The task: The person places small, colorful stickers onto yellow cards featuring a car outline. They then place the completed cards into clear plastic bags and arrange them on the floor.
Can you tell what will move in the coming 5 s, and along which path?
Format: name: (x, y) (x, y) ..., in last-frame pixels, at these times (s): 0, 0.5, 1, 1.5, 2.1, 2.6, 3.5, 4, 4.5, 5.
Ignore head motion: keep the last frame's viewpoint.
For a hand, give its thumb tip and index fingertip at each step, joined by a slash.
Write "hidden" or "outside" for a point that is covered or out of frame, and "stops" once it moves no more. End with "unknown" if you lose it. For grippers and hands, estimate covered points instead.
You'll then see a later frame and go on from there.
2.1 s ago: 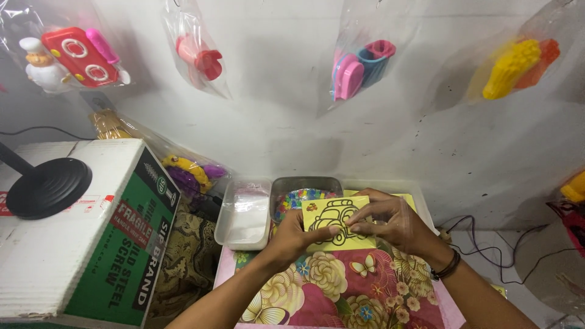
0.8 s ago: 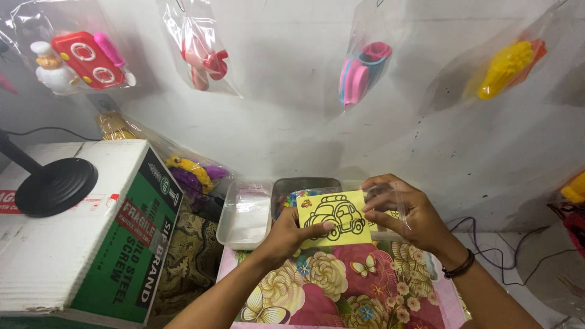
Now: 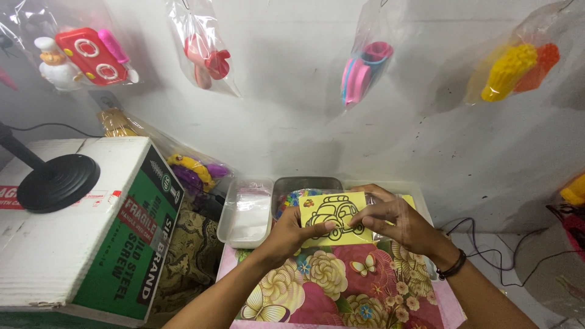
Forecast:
yellow card with car outline: (335, 218) (338, 220) (332, 210) (328, 204) (336, 200) (345, 227) (337, 234) (341, 234) (340, 232) (339, 228)
clear plastic bag: (382, 216) (379, 217) (367, 199) (358, 191) (359, 184) (346, 214) (338, 221) (339, 219) (341, 217) (341, 213)
left hand: (341, 227)/(335, 225) (346, 230)/(338, 228) (337, 218)/(330, 219) (339, 216)/(328, 216) (336, 217)/(331, 219) (332, 222)/(332, 195) (350, 231)/(326, 194) (334, 223)/(330, 201) (336, 219)/(329, 195) (343, 235)/(323, 187)
right hand: (362, 218)/(349, 226) (362, 220)/(345, 226) (415, 169)/(379, 169) (348, 239)/(347, 235) (359, 206)/(355, 203) (364, 213)/(368, 222) (350, 221)/(360, 234) (354, 220)/(366, 229) (356, 219)/(365, 232) (355, 216)/(363, 227)

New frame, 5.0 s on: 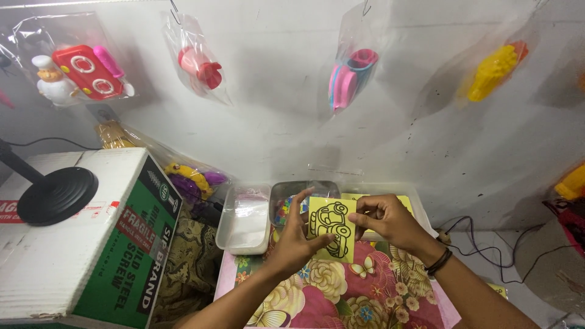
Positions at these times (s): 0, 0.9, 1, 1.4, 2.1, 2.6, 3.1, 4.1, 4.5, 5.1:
yellow card with car outline: (332, 229) (321, 224) (320, 224) (321, 224) (335, 226) (332, 223) (331, 226) (333, 234) (330, 232) (329, 231)
clear plastic bag: (333, 215) (320, 211) (319, 211) (319, 210) (334, 213) (330, 214) (328, 218) (331, 227) stops
left hand: (335, 236)/(315, 190) (331, 224)/(307, 191) (331, 224)/(307, 192) (333, 225)/(309, 192) (321, 212)/(312, 191) (313, 214)/(312, 196) (306, 211)/(305, 207) (306, 212)/(313, 210) (313, 219)/(306, 225) (309, 220)/(304, 228)
right hand: (347, 217)/(355, 228) (338, 242)/(330, 201) (338, 242)/(329, 206) (336, 242)/(330, 201) (353, 210)/(359, 173) (353, 211)/(349, 188) (349, 211)/(342, 200) (355, 205)/(347, 203) (355, 204)/(345, 203) (350, 214)/(346, 211)

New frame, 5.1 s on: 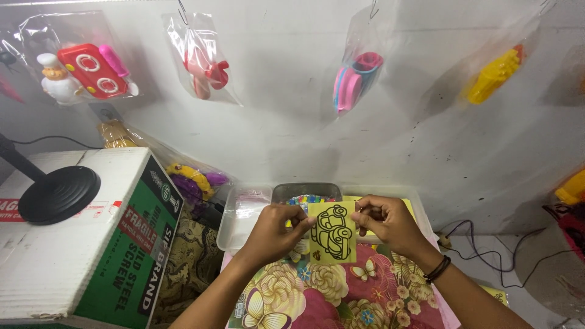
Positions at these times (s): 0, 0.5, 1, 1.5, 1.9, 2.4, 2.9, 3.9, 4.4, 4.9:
yellow card with car outline: (333, 232) (337, 228) (342, 220) (337, 228) (334, 226) (330, 228) (325, 228) (289, 209) (289, 215) (291, 218)
clear plastic bag: (333, 226) (336, 223) (341, 220) (337, 223) (334, 221) (331, 224) (326, 224) (291, 206) (290, 211) (293, 214)
left hand: (312, 221)/(307, 229) (314, 226)/(313, 229) (312, 224)/(308, 226) (313, 222)/(303, 181) (309, 215)/(316, 208) (310, 218)/(314, 208) (306, 220)/(311, 210) (274, 204)/(279, 196) (275, 209)/(282, 202) (278, 210)/(285, 206)
right hand: (354, 215)/(349, 212) (358, 209)/(353, 209) (368, 203)/(363, 204) (359, 210)/(354, 211) (357, 210)/(355, 211) (354, 215)/(351, 214) (351, 216)/(352, 217) (352, 228)/(350, 228) (358, 226)/(358, 225) (363, 232)/(362, 229)

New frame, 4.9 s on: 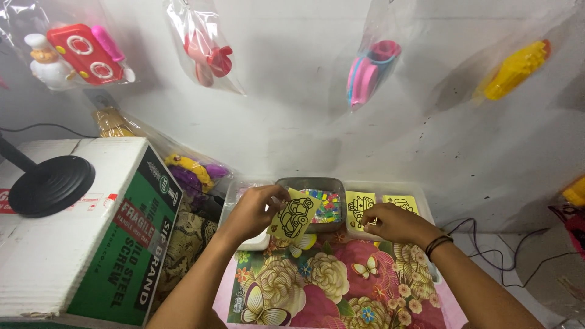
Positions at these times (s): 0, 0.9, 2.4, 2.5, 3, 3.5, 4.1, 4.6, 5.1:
yellow card with car outline: (293, 216) (320, 229) (329, 232) (331, 232) (329, 235) (318, 219) (287, 255) stops
clear plastic bag: (296, 211) (322, 223) (329, 226) (331, 227) (329, 229) (321, 213) (293, 252) stops
left hand: (280, 207)/(287, 203) (307, 219)/(309, 211) (308, 223)/(301, 235) (306, 220)/(299, 230) (308, 220)/(307, 225) (301, 231)/(294, 236) (272, 263)/(260, 257) (272, 256)/(259, 253) (272, 258)/(258, 254)
right hand: (367, 231)/(366, 227) (342, 226)/(339, 183) (351, 219)/(334, 196) (352, 219)/(334, 197) (350, 220)/(333, 198) (352, 210)/(351, 181) (349, 224)/(339, 211) (335, 230)/(338, 223) (334, 229)/(332, 217)

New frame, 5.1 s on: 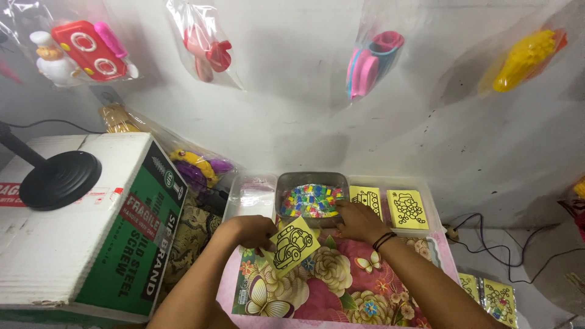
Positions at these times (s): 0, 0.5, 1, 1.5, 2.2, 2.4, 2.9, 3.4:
yellow card with car outline: (290, 246) (291, 247) (291, 246) (293, 248) (311, 255) (308, 255) (306, 255) (310, 251)
clear plastic bag: (295, 243) (296, 244) (297, 244) (300, 245) (318, 251) stops
strip of small colorful stickers: hidden hidden hidden hidden (323, 195) (322, 194) (319, 212) (329, 212)
left hand: (276, 253)/(262, 249) (275, 253)/(263, 249) (276, 254)/(263, 250) (279, 258)/(264, 252) (293, 262)/(276, 252) (290, 260)/(273, 250) (292, 258)/(273, 249) (292, 254)/(275, 249)
right hand: (338, 224)/(336, 212) (338, 226)/(333, 215) (337, 226)/(335, 212) (336, 214)/(344, 209) (355, 196)/(350, 189) (358, 194)/(347, 186) (347, 215)/(342, 214) (353, 204)/(348, 205)

